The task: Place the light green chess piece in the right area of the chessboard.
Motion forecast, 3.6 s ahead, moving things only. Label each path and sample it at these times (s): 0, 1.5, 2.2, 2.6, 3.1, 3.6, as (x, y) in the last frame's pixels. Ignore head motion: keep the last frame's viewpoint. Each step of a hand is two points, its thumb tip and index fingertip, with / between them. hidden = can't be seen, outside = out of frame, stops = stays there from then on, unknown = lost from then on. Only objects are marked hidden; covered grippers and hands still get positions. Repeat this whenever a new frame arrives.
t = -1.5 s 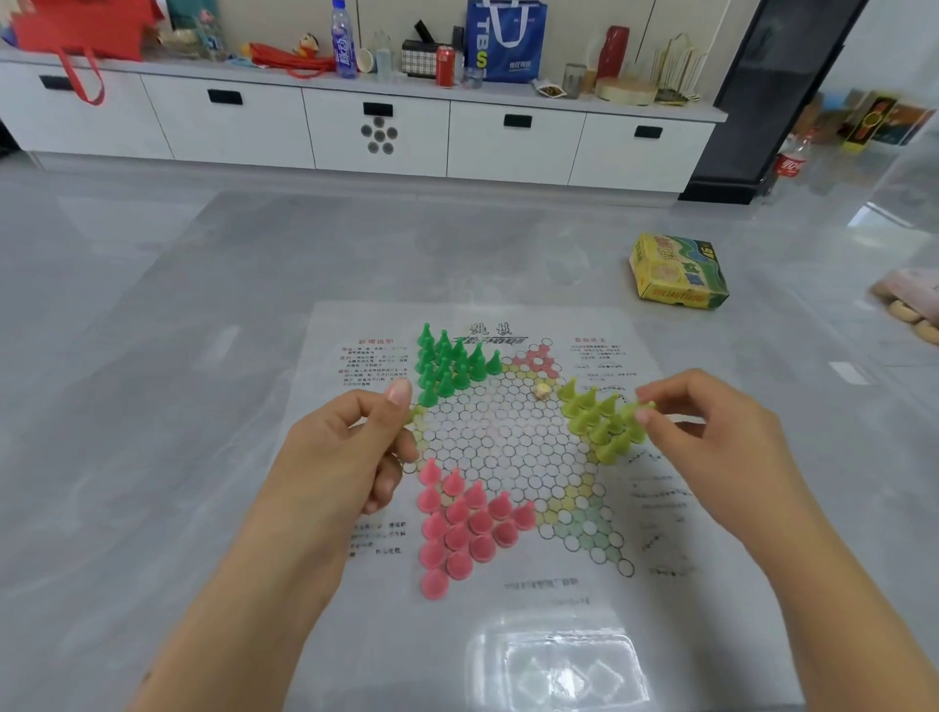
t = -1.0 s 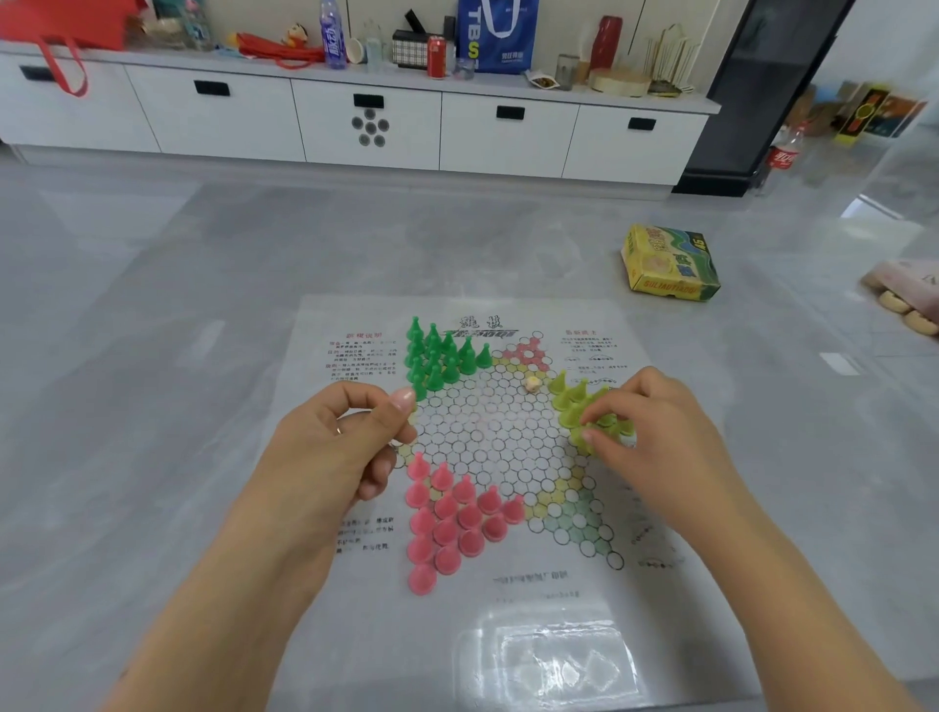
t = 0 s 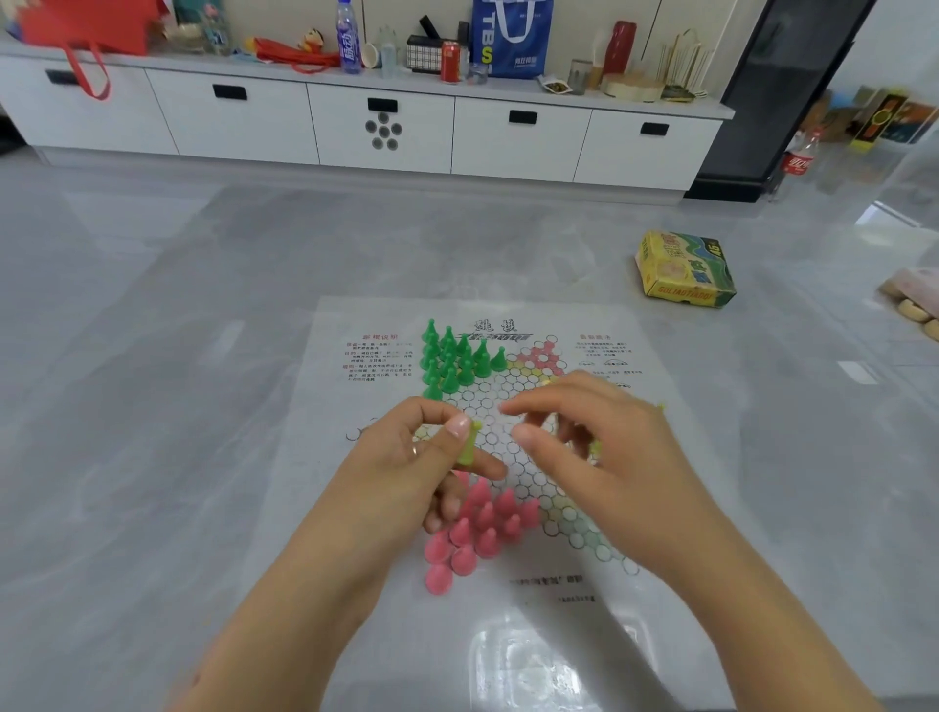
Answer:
light green cone chess piece: (468, 442) (700, 375) (605, 461) (596, 461) hidden hidden
small cream die: (552, 405) (552, 405) (552, 405) (552, 405) (552, 405) (520, 401)
left hand: (464, 413)/(476, 430) (521, 379)/(530, 389) (370, 432)/(407, 427) (378, 432)/(408, 441) (376, 439)/(389, 414) (388, 498)/(384, 420)
right hand: (511, 431)/(488, 419) (715, 362)/(707, 363) (607, 452)/(597, 446) (601, 452)/(591, 447) (572, 417)/(562, 408) (510, 397)/(503, 373)

